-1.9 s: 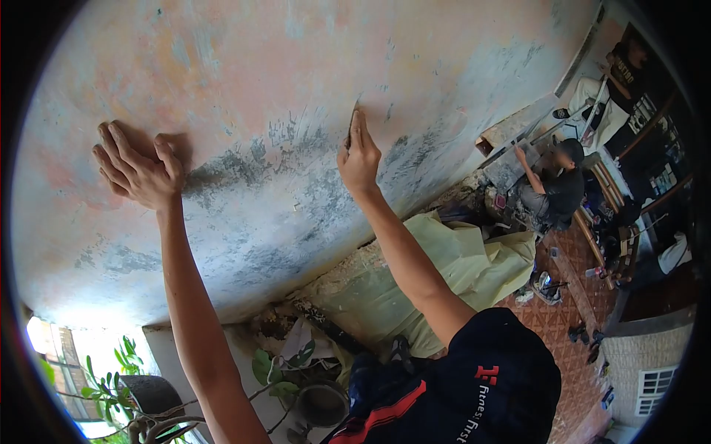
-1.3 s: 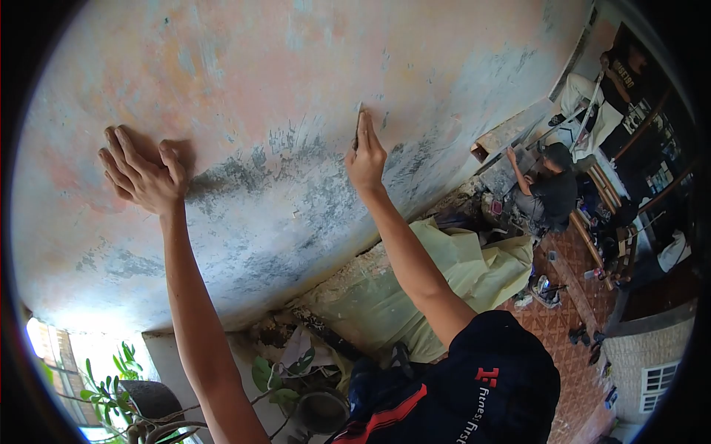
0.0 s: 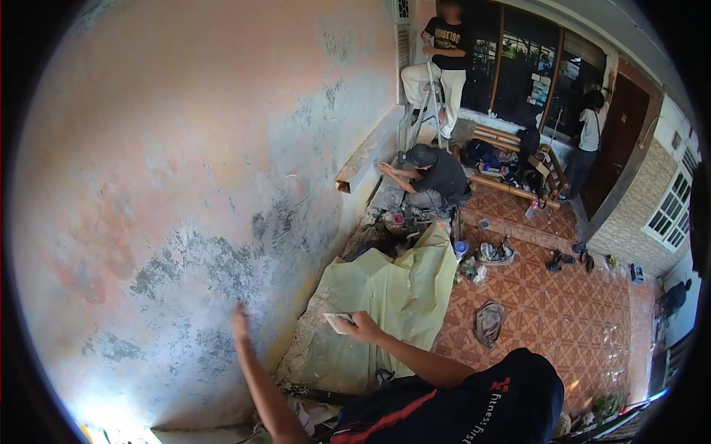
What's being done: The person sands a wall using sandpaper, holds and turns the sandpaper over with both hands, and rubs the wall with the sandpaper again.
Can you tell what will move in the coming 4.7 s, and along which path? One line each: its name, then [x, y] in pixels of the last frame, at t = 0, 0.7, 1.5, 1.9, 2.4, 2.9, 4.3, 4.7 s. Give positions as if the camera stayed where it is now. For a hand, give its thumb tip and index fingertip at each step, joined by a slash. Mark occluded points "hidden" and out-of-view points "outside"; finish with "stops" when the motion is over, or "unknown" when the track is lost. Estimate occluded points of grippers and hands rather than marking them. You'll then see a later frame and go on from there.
worn rectangular sandpaper: [339, 323] [355, 330] [353, 344] [354, 346] [358, 343] [360, 339] [359, 335] [355, 334]
left hand: [238, 305]/[238, 299] [345, 338]/[350, 338] [355, 347]/[356, 349] [356, 349]/[357, 351] [357, 349]/[356, 354] [357, 344]/[355, 348] [358, 339]/[353, 342] [337, 340]/[333, 338]
right hand: [337, 319]/[336, 315] [360, 322]/[358, 318] [369, 350]/[358, 336] [370, 351]/[359, 338] [369, 350]/[361, 334] [372, 347]/[365, 329] [367, 344]/[361, 327] [360, 342]/[353, 336]

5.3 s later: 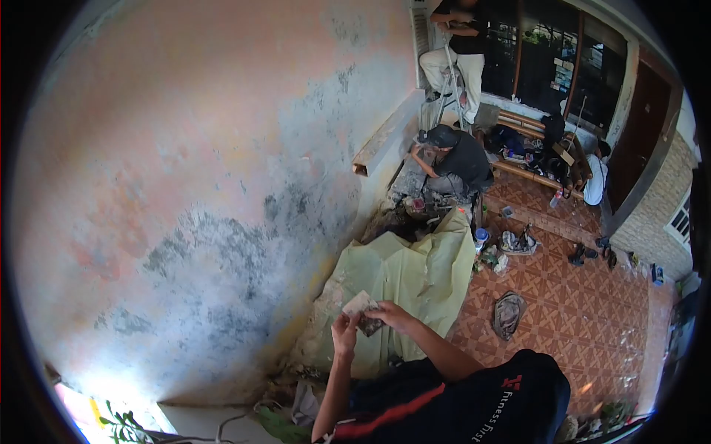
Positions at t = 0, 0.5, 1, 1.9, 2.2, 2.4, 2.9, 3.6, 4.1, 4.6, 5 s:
worn rectangular sandpaper: [363, 312] [355, 305] [343, 291] [362, 291] [378, 287] [385, 286] [396, 271] [289, 118] [267, 74] [274, 65] [274, 69]
left hand: [358, 315]/[357, 318] [345, 308]/[345, 312] [334, 300]/[335, 303] [352, 299]/[353, 301] [369, 296]/[369, 294] [376, 294]/[375, 291] [290, 273]/[293, 272] [181, 167]/[166, 155] stops
right hand: [365, 312]/[362, 314] [357, 318]/[354, 327] [343, 301]/[338, 307] [360, 300]/[355, 304] [376, 296]/[372, 304] [386, 290]/[381, 299] [396, 272]/[393, 277] [294, 131]/[295, 116] [266, 81]/[269, 66] [275, 70]/[274, 57] [274, 72]/[271, 59]

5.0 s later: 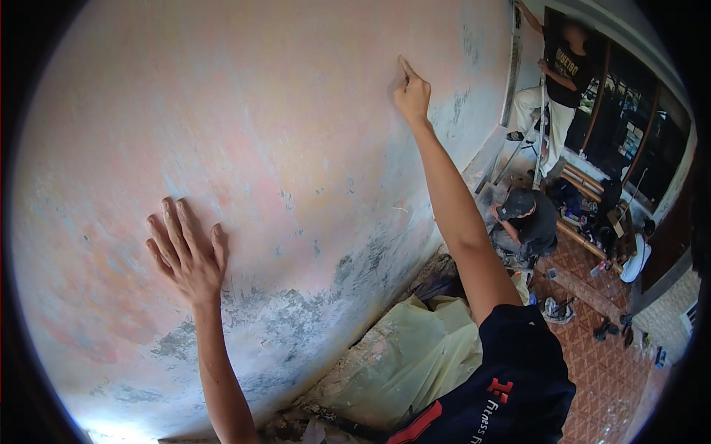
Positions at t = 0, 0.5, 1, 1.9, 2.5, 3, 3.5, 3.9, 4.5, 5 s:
worn rectangular sandpaper: [404, 71] [403, 73] [405, 75] [416, 61] [418, 80] [423, 76] [425, 82] [423, 81] [433, 307] [502, 387]
right hand: [403, 77]/[403, 54] [407, 79]/[404, 57] [408, 78]/[404, 59] [410, 55]/[414, 48] [414, 76]/[414, 66] [419, 71]/[420, 67] [418, 74]/[421, 69] [418, 74]/[421, 74] [446, 293]/[441, 292] [523, 375]/[514, 368]

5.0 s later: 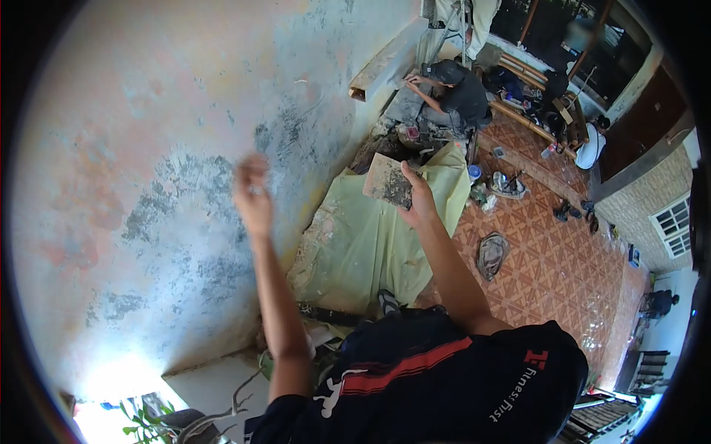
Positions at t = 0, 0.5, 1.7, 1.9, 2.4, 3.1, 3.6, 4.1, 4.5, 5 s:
worn rectangular sandpaper: [390, 181] [358, 253] [347, 317] [363, 311] [368, 309] [359, 303] [363, 294] [361, 296] stops
left hand: [256, 167]/[258, 155] [342, 265]/[341, 271] [323, 323]/[326, 320] [337, 317]/[340, 314] [344, 317]/[348, 313] [338, 314]/[343, 312] [333, 307]/[340, 299] [337, 313]/[338, 301] [341, 316]/[341, 303] [336, 315]/[340, 313]
right hand: [404, 164]/[397, 162] [371, 234]/[362, 235] [350, 329]/[342, 325] [365, 322]/[357, 318] [372, 317]/[366, 319] [365, 304]/[361, 314] [367, 301]/[363, 309] [366, 299]/[362, 307] [368, 297]/[362, 303] [363, 299]/[357, 303]

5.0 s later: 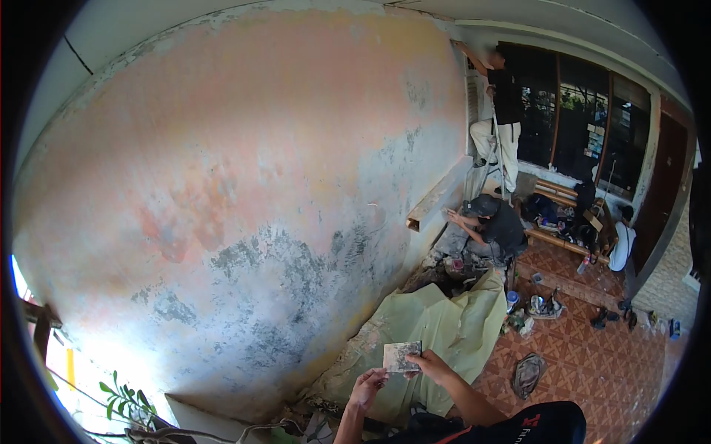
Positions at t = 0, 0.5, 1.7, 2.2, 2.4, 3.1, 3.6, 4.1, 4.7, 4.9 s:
worn rectangular sandpaper: [402, 356] [396, 360] [394, 338] [444, 330] [440, 329] [420, 340] [434, 348] [435, 304] [435, 329] [443, 340]
left hand: [381, 372]/[384, 371] [363, 376]/[369, 380] [368, 393]/[367, 400] [388, 399]/[386, 405] [386, 403]/[385, 408] [376, 415]/[377, 419] [372, 418]/[373, 421] [342, 423]/[342, 428] [416, 330]/[416, 332] [425, 338]/[424, 343]
right hand: [407, 357]/[401, 363] [401, 360]/[396, 366] [396, 338]/[393, 348] [447, 329]/[442, 339] [442, 330]/[438, 338] [421, 340]/[420, 350] [434, 347]/[432, 357] [441, 303]/[433, 312] [442, 328]/[431, 332] [446, 336]/[439, 340]

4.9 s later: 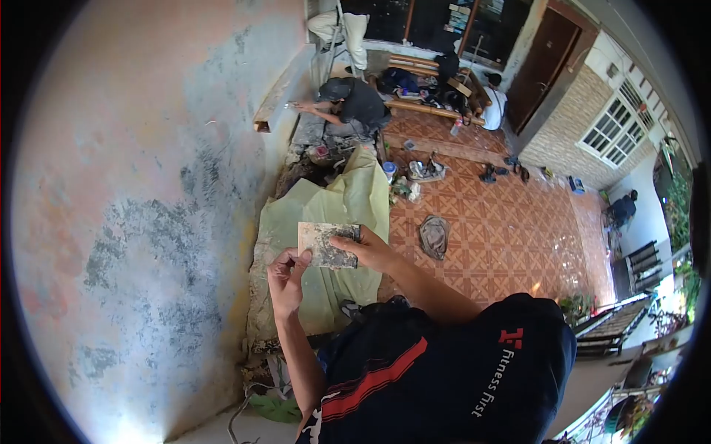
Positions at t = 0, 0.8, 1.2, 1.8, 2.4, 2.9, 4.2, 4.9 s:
worn rectangular sandpaper: [329, 245] [330, 260] [331, 262] [283, 285] [284, 270] [271, 201] [152, 139] [154, 139]
left hand: [308, 252]/[309, 257] [315, 267]/[315, 272] [316, 271]/[318, 271] [272, 299]/[271, 301] [272, 283]/[267, 280] [62, 173]/[55, 175] [63, 137]/[48, 125] [63, 139]/[49, 126]
right hand: [331, 240]/[325, 246] [332, 255]/[340, 263] [333, 255]/[336, 259] [280, 279]/[281, 286] [283, 264]/[284, 271] [275, 209]/[276, 214] [155, 142]/[150, 129] [155, 144]/[152, 129]

